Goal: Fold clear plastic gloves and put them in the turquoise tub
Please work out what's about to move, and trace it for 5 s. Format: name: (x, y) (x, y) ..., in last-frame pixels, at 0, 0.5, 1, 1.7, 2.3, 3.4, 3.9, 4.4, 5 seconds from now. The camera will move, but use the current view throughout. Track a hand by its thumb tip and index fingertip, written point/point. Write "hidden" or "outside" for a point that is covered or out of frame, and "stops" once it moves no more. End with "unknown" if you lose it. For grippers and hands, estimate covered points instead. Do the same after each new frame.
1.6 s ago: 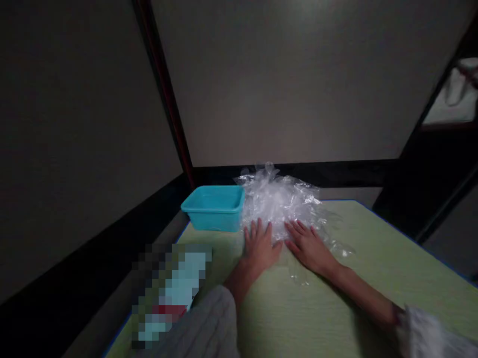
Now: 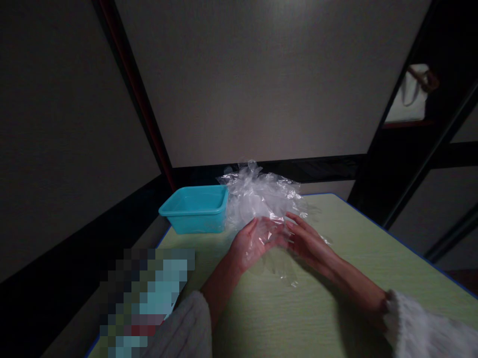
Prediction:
clear plastic glove: (267, 234) (268, 238) (269, 269) (270, 263) (274, 248) (282, 249) (278, 244) (278, 240) (281, 222)
left hand: (259, 217)/(267, 220) (257, 235)/(269, 221) (257, 228)/(271, 230) (255, 229)/(261, 215) (251, 223)/(252, 220) (250, 222)/(257, 222) (247, 218)/(247, 215) (243, 216)/(241, 213) (244, 214)/(246, 209)
right hand: (284, 220)/(282, 214) (294, 219)/(294, 206) (284, 233)/(281, 216) (295, 232)/(290, 226) (294, 226)/(297, 226) unknown

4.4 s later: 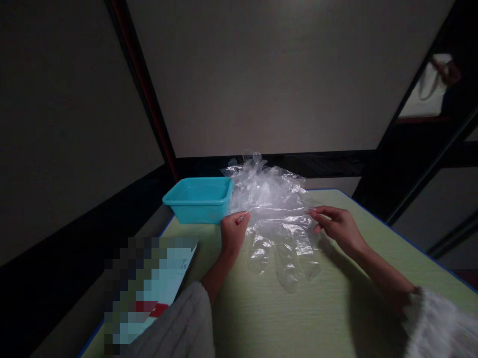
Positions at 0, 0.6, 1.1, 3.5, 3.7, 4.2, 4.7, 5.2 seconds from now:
clear plastic glove: (282, 234) (286, 215) (292, 224) (294, 267) (297, 268) (293, 265) (283, 263) (281, 263)
left hand: (247, 209)/(245, 206) (249, 206)/(250, 202) (246, 226)/(254, 231) (308, 331)/(300, 344) (311, 318)/(311, 330) (310, 317)/(309, 287) (308, 306)/(305, 295) (305, 304)/(304, 294)
right hand: (305, 213)/(308, 216) (323, 206)/(327, 208) (327, 234)/(330, 248) (294, 218)/(287, 211) (294, 213)/(288, 208) (280, 219)/(271, 221) (263, 215)/(260, 208) (265, 208)/(264, 202)

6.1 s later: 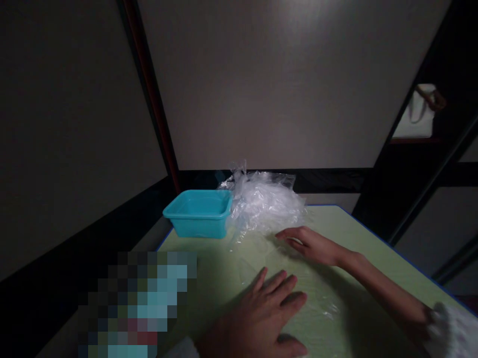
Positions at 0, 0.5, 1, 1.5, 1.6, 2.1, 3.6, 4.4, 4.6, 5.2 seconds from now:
clear plastic glove: (288, 286) (289, 303) (287, 310) (285, 314) (285, 314) (292, 319) (287, 308) (286, 304) (285, 306) (286, 310)
left hand: outside/(311, 302) (276, 290)/(282, 271) (263, 268)/(265, 256) (265, 263)/(257, 241) (261, 256)/(252, 236) (253, 264)/(259, 252) (258, 266)/(255, 243) (268, 258)/(262, 239) stops
right hand: (285, 242)/(275, 243) (289, 275)/(276, 266) (287, 299)/(268, 293) (286, 309)/(263, 305) (286, 309)/(262, 305) (293, 289)/(277, 281) (291, 296)/(275, 274) (272, 265)/(276, 241) stops

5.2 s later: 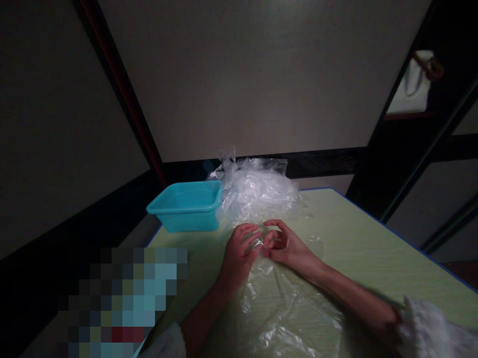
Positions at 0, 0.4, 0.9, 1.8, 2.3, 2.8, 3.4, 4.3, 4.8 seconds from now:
clear plastic glove: (280, 298) (281, 297) (279, 295) (280, 295) (281, 296) (288, 293) (289, 298) (294, 305) (295, 310)
left hand: (262, 250)/(254, 229) (259, 251)/(252, 231) (238, 255)/(245, 239) (266, 277)/(258, 238) (322, 350)/(300, 276) outside/(309, 288) (314, 355)/(324, 309) (300, 311)/(287, 258) (275, 298)/(273, 255)
right hand: (261, 254)/(265, 227) (264, 249)/(268, 222) (285, 243)/(277, 222) (306, 243)/(311, 249) (292, 265)/(302, 264) (321, 256)/(315, 244) (281, 273)/(265, 248) (284, 279)/(270, 243) (284, 270)/(276, 239)

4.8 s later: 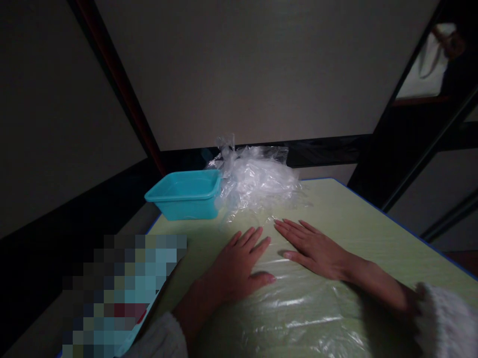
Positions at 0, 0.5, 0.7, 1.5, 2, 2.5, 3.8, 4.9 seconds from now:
clear plastic glove: (291, 293) (290, 290) (288, 288) (289, 287) (290, 291) (289, 290) (288, 293) (284, 274)
left hand: (272, 282)/(271, 242) (270, 272)/(265, 236) (278, 272)/(276, 240) (276, 295)/(276, 252) (292, 299)/(284, 251) (290, 305)/(283, 255) (273, 325)/(260, 246) unknown
right hand: (282, 256)/(274, 228) (284, 244)/(275, 221) (286, 252)/(276, 226) (310, 256)/(297, 226) (288, 284)/(278, 240) (302, 272)/(294, 233) outside/(295, 266) unknown

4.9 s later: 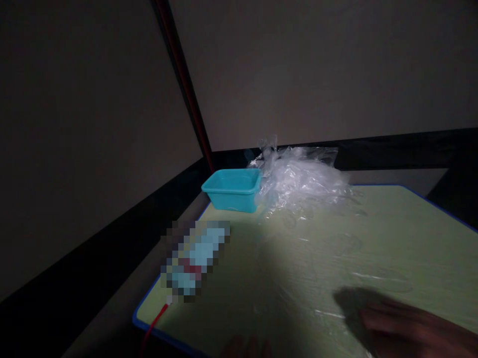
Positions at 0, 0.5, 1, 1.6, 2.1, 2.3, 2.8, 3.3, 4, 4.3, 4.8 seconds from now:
clear plastic glove: (321, 283) (319, 281) (316, 279) (314, 278) (313, 281) (312, 283) (319, 290) (328, 296) (331, 298) (329, 298) (325, 299)

